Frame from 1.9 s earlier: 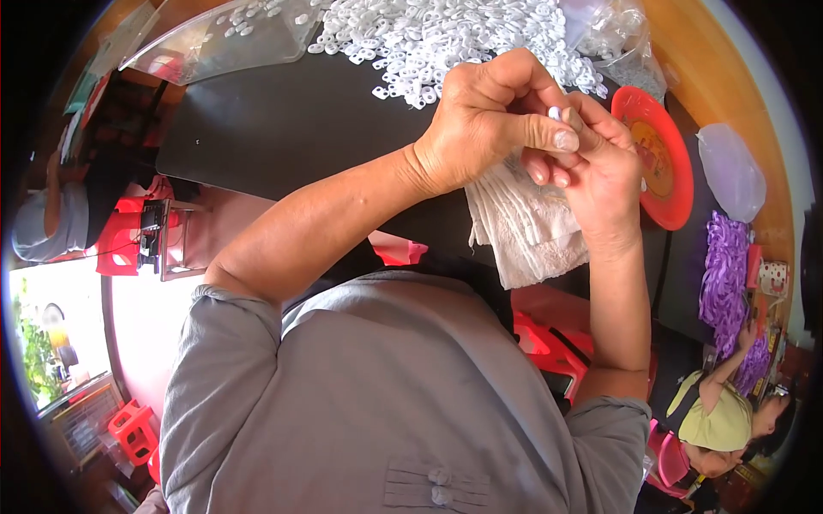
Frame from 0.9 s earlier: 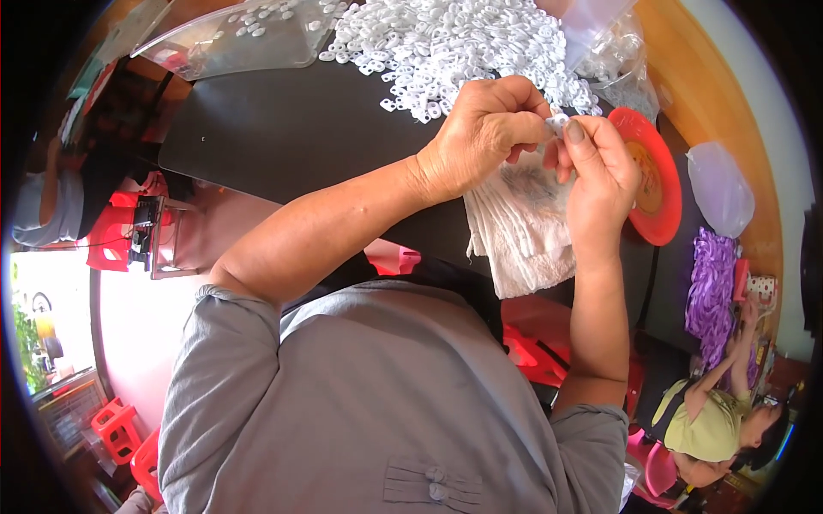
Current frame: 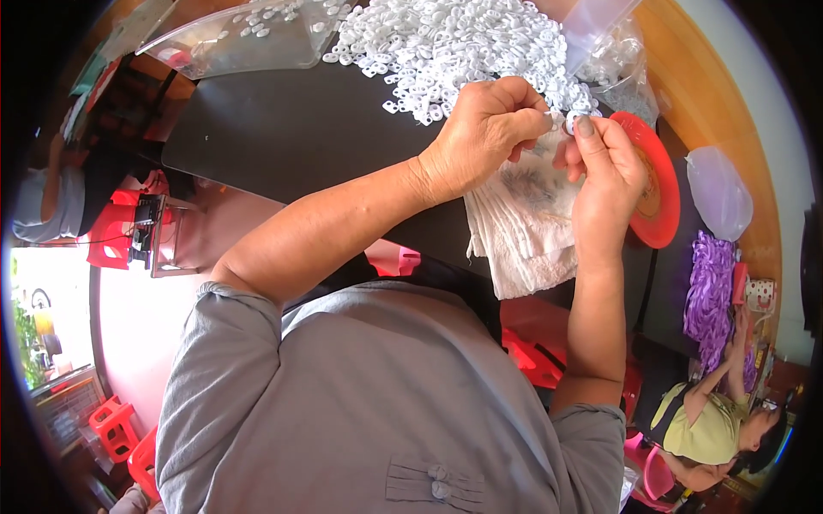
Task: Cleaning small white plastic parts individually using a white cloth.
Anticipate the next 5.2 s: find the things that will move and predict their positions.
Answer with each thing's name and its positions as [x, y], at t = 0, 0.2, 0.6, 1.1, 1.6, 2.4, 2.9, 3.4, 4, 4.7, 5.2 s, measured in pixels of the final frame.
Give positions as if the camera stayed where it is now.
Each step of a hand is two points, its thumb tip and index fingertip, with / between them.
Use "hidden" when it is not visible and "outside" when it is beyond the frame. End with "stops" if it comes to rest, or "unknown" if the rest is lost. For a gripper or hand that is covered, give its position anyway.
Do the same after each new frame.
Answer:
small white plastic part: [574, 122] [574, 122] [574, 123] [575, 124] [565, 126] [566, 127] [566, 120] [562, 141] [557, 140] hidden hidden
left hand: [542, 120]/[540, 130] [544, 123]/[540, 132] [547, 127]/[544, 131] [549, 125]/[546, 131] [549, 128]/[544, 132] [556, 129]/[547, 136] [557, 125]/[550, 122] [567, 156]/[559, 137] [571, 155]/[552, 138] outside outside
right hand: [583, 119]/[568, 128] [584, 119]/[570, 129] [582, 121]/[569, 130] [589, 119]/[570, 130] [575, 122]/[563, 129] [576, 123]/[564, 131] [582, 116]/[565, 127] [584, 130]/[562, 152] [580, 131]/[557, 152] [555, 149]/[550, 138] [561, 149]/[560, 142]

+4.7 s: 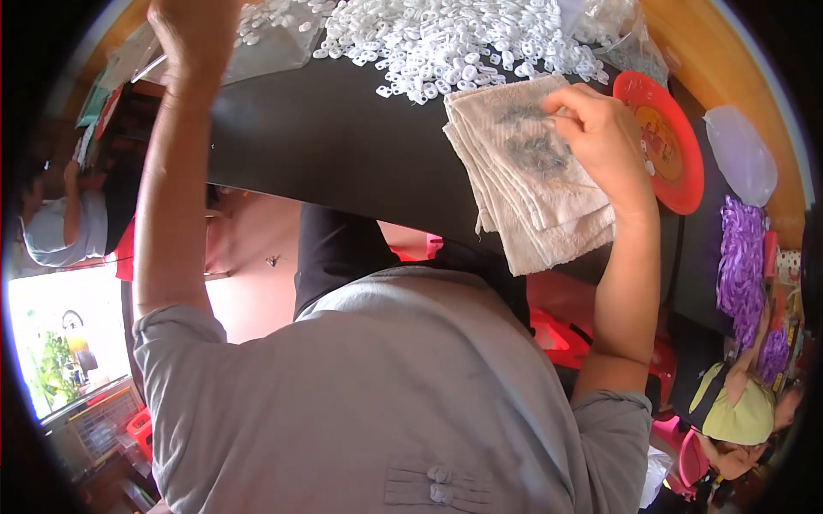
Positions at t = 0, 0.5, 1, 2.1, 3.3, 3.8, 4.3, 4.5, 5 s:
left hand: outside outside [531, 131]/[519, 156] [546, 131]/[545, 138] [531, 107]/[530, 123] [393, 103]/[384, 90] [398, 91]/[384, 89] [431, 74]/[433, 76] [539, 97]/[545, 90]
right hand: [563, 117]/[556, 106] [569, 116]/[568, 109] [550, 149]/[544, 136] [567, 134]/[560, 102] [553, 120]/[555, 113] [538, 118]/[541, 116] [539, 118]/[540, 113] [539, 114]/[537, 107] [567, 87]/[560, 84]

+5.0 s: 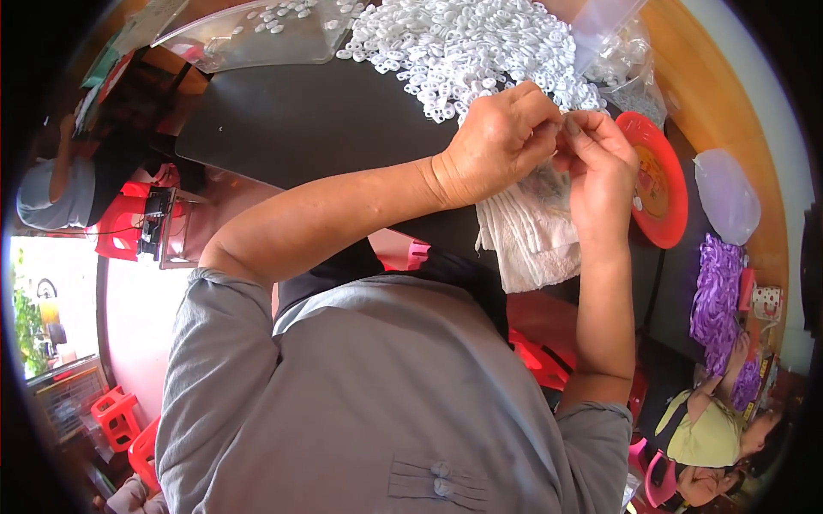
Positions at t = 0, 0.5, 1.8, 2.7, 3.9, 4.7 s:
left hand: [548, 127]/[554, 121] [539, 130]/[533, 128] [529, 127]/[525, 129] [524, 142]/[520, 146] [522, 110]/[522, 117] [524, 110]/[521, 116]
right hand: [574, 120]/[567, 117] [560, 125]/[555, 119] [538, 130]/[535, 132] [535, 71]/[537, 62] [554, 112]/[548, 108] [546, 111]/[541, 109]

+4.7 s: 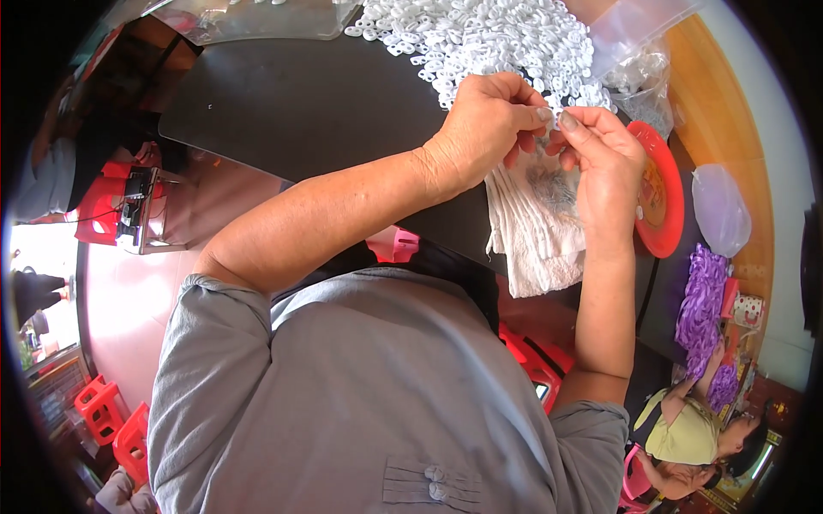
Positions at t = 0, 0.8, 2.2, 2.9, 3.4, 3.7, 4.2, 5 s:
small white plastic part: [557, 118] [567, 131] [563, 146] hidden hidden hidden hidden hidden
left hand: [546, 113]/[541, 118] [568, 145]/[572, 125] [569, 174]/[567, 150] outside unknown
right hand: [568, 117]/[562, 113] [585, 125]/[568, 133] [579, 141]/[558, 142] [620, 127]/[604, 127] [590, 136]/[584, 129] outside outside outside

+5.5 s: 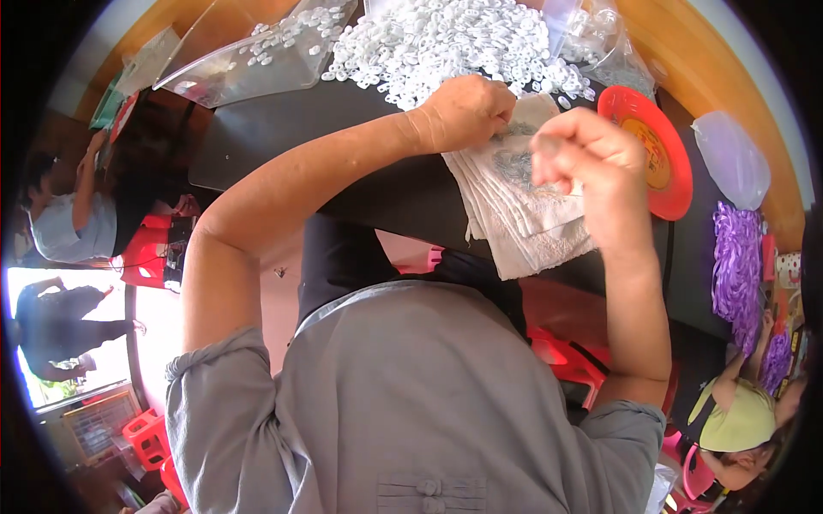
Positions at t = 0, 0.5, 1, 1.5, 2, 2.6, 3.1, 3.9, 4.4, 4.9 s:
left hand: [500, 122]/[504, 117] [521, 122]/[516, 123] [521, 130]/[518, 131] [528, 124]/[527, 137] [414, 93]/[409, 88] [421, 131]/[412, 118] [426, 126]/[426, 113] [436, 130]/[428, 123] [525, 134]/[529, 113] [542, 121]/[538, 124]
right hand: [545, 141]/[540, 147] [550, 114]/[550, 124] [549, 120]/[547, 123] [542, 133]/[542, 128] [555, 134]/[554, 124] [547, 135]/[546, 129] [547, 136]/[546, 129] [547, 134]/[546, 126] [543, 120]/[543, 112] [560, 113]/[563, 104]

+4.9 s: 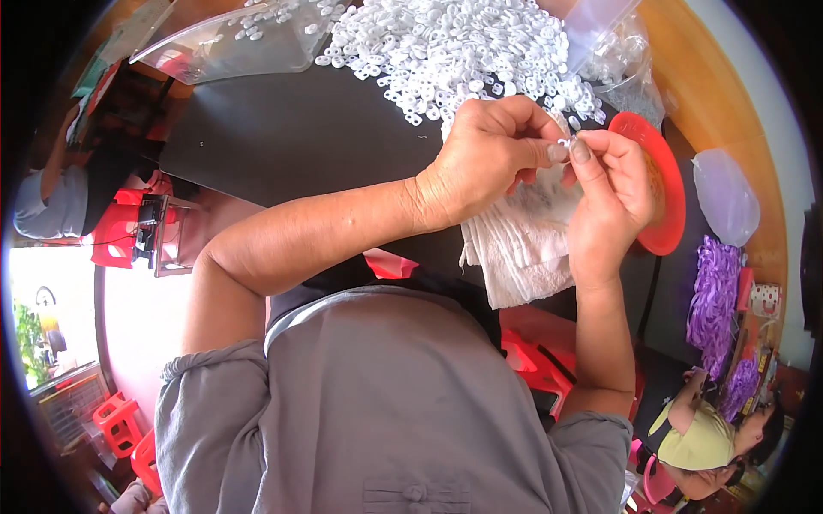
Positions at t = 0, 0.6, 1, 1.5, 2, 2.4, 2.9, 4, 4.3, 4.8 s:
left hand: [562, 152]/[555, 152] [541, 125]/[536, 136] [543, 138]/[538, 141] [535, 141]/[530, 140] [534, 134]/[529, 143] [536, 152]/[532, 157] [536, 145]/[529, 153] [528, 135]/[520, 140] [523, 130]/[517, 133] [531, 121]/[524, 129]
right hand: [582, 146]/[587, 136] [579, 142]/[573, 134] [561, 144]/[564, 141] [547, 143]/[548, 146] [558, 143]/[559, 133] [551, 155]/[554, 157] [548, 150]/[549, 151] [551, 101]/[557, 103] [533, 108]/[545, 107] [575, 111]/[566, 113]

